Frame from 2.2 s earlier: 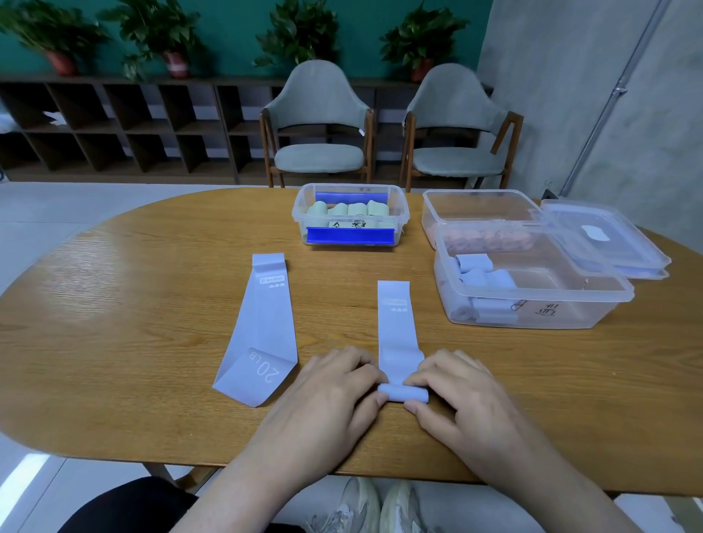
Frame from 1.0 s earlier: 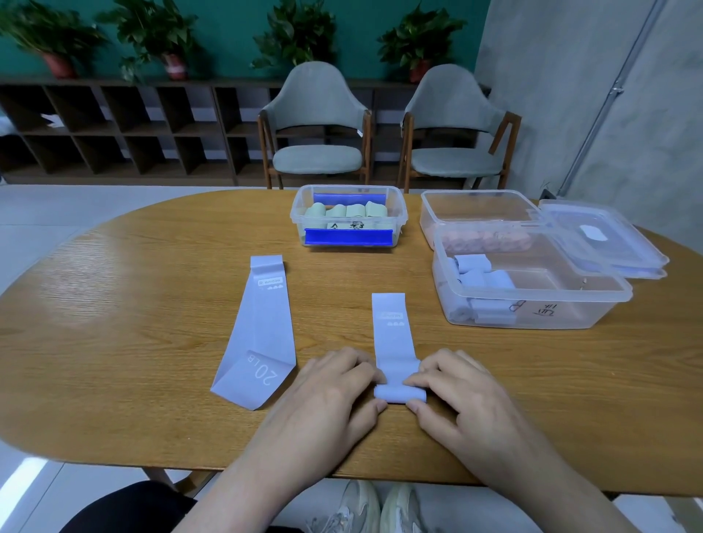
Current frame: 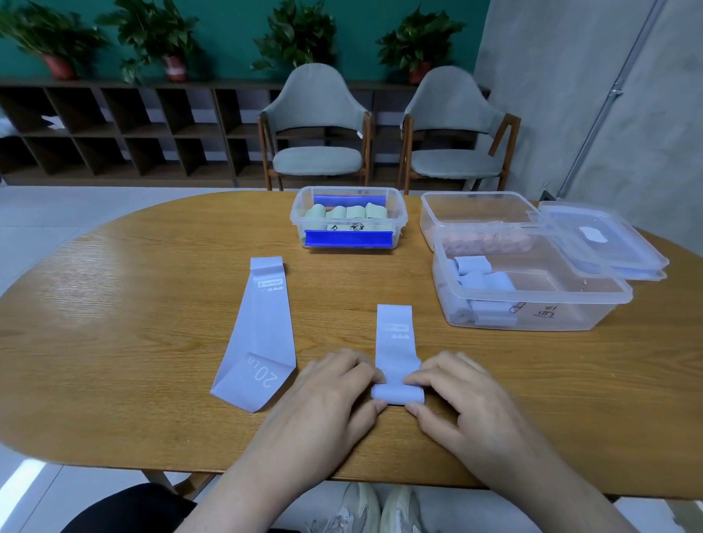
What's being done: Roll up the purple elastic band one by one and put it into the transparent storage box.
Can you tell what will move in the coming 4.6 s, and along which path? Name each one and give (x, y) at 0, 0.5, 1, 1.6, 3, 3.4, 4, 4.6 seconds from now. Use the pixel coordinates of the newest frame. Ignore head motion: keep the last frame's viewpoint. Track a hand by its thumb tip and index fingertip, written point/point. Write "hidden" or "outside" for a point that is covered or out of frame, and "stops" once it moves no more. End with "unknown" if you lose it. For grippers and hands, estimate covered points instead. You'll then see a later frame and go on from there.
purple elastic band: (397, 363) (397, 368) (401, 375) (401, 378) (399, 387) (400, 388) (399, 383) (399, 366)
left hand: (384, 399)/(384, 388) (386, 402)/(386, 389) (388, 407)/(388, 389) (390, 408)/(389, 390) (390, 405)/(389, 386) (389, 406)/(387, 386) (383, 390)/(388, 377) (396, 378)/(394, 350)
right hand: (411, 406)/(406, 389) (409, 407)/(404, 392) (409, 408)/(407, 404) (407, 413)/(406, 403) (410, 412)/(405, 390) (409, 410)/(407, 396) (413, 392)/(408, 379) (414, 387)/(401, 355)

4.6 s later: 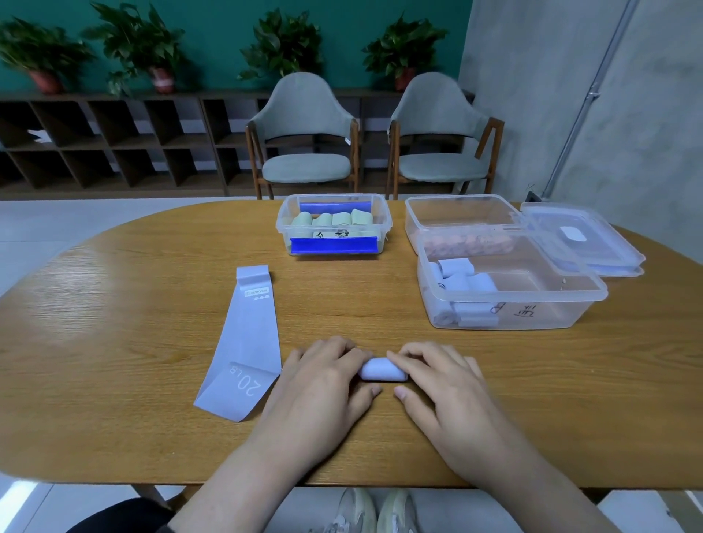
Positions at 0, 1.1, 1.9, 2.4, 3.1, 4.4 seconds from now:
purple elastic band: (383, 369) (434, 356) (531, 268) (517, 292) (518, 296) (519, 304)
left hand: (380, 382)/(379, 354) (417, 351)/(419, 314) (478, 292)/(465, 289) (480, 287)/(457, 294) (481, 288)/(459, 295) (480, 286)/(457, 290)
right hand: (398, 389)/(385, 358) (432, 363)/(425, 338) (528, 276)/(528, 265) (519, 304)/(520, 291) (518, 306)/(515, 291) (503, 289)/(512, 293)

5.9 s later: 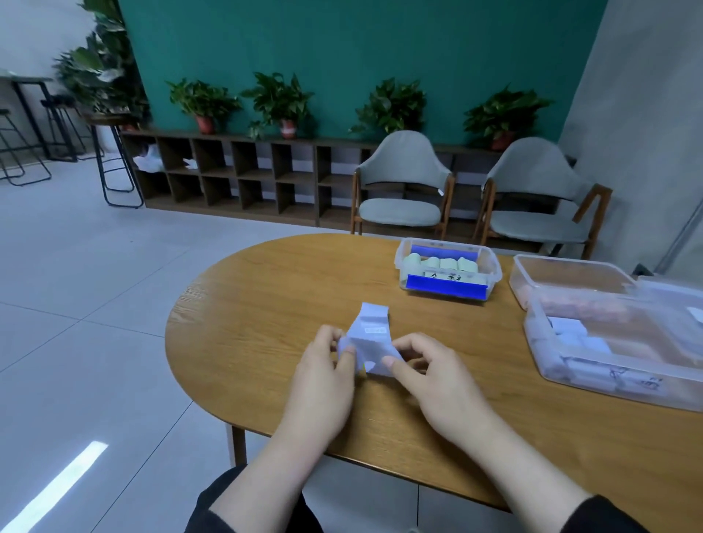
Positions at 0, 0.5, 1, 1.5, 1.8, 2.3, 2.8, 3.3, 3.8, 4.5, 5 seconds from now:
purple elastic band: (370, 342) (401, 302) (472, 298) (456, 381) (462, 402) (460, 386) (463, 385) (462, 384) (461, 381) stops
left hand: (349, 346)/(353, 347) (380, 259)/(400, 219) (464, 168)/(503, 134) (439, 280)/(435, 269) (441, 349)/(439, 331) (446, 347)/(447, 338) (467, 475)/(457, 463) (467, 455)/(460, 454) (462, 450)/(453, 449) (465, 443)/(455, 440) (468, 439)/(461, 430)
right hand: (386, 359)/(387, 362) (412, 315)/(444, 265) (479, 314)/(469, 302) (485, 379)/(496, 352) (471, 385)/(473, 353) (481, 377)/(478, 374) (476, 472)/(485, 471) (483, 459)/(484, 466) (483, 455)/(487, 458) (483, 449)/(477, 448) (486, 437)/(474, 440)

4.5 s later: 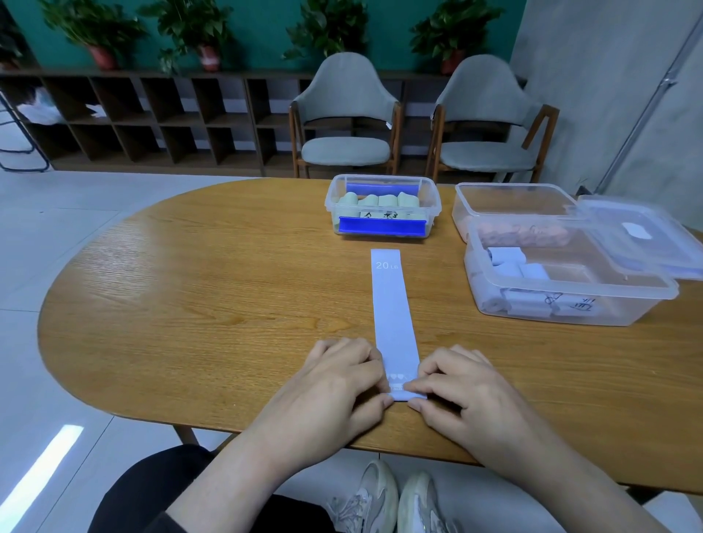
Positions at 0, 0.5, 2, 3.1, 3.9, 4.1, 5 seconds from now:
purple elastic band: (393, 325) (393, 324) (396, 327) (396, 333) (398, 336) (394, 338) (397, 345)
left hand: (392, 397)/(382, 395) (395, 392)/(390, 382) (389, 381)/(390, 373) (388, 386)/(389, 365) (387, 378)/(391, 365) stops
right hand: (411, 400)/(406, 399) (414, 387)/(404, 390) (411, 394)/(408, 381) (412, 384)/(407, 379) (412, 386)/(409, 377) (413, 381)/(405, 373) (411, 388)/(404, 368)

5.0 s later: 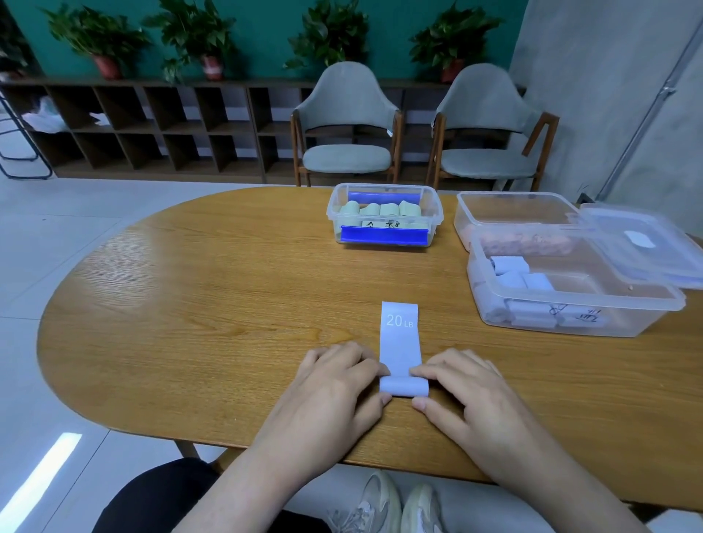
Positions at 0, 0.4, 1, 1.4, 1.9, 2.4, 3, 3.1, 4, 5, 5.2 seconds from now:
purple elastic band: (401, 357) (403, 359) (402, 364) (402, 366) (403, 369) (402, 374) (403, 378) (404, 381) (403, 360) (430, 344) (451, 337)
left hand: (389, 392)/(390, 378) (388, 391)/(392, 374) (390, 394)/(392, 372) (389, 393)/(390, 372) (389, 392)/(392, 373) (389, 390)/(391, 370) (388, 392)/(389, 369) (388, 393)/(390, 371) (395, 374)/(395, 346) (422, 340)/(434, 306) (445, 326)/(454, 301)
right hand: (415, 402)/(408, 380) (415, 401)/(408, 379) (416, 401)/(410, 381) (416, 397)/(412, 382) (418, 397)/(408, 377) (414, 403)/(410, 373) (417, 397)/(412, 380) (419, 396)/(411, 381) (411, 363)/(404, 341) (431, 357)/(426, 340) (455, 347)/(449, 321)

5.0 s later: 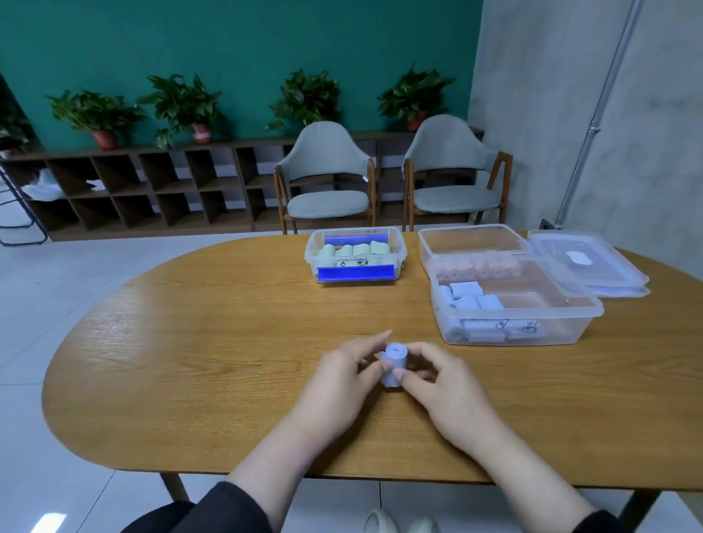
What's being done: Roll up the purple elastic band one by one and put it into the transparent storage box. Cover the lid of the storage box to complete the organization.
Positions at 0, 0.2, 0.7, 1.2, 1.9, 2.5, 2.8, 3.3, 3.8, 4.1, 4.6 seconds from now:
purple elastic band: (393, 364) (406, 354) (513, 277) (519, 298) (513, 304) stops
transparent storage box lid: (585, 259) (585, 259) (585, 259) (585, 259) (585, 259) (585, 259) (585, 259) (585, 259) (586, 260) (585, 237) (581, 166)
left hand: (386, 361)/(393, 330) (400, 345)/(404, 323) (438, 292)/(449, 287) (444, 287)/(452, 274) (445, 290)/(452, 276) (446, 288)/(452, 277) (440, 282)/(445, 270) (452, 262)/(451, 251) (480, 257)/(473, 251) (489, 251)/(479, 242) (481, 241)/(470, 223)
right hand: (395, 374)/(387, 360) (409, 362)/(401, 340) (515, 278)/(512, 272) (528, 293)/(535, 285) (508, 302)/(521, 305) (517, 301)/(524, 307) (530, 244)/(541, 264) (590, 280)/(580, 265) (593, 284)/(580, 286) (615, 260)/(610, 265) (640, 194)/(632, 190)

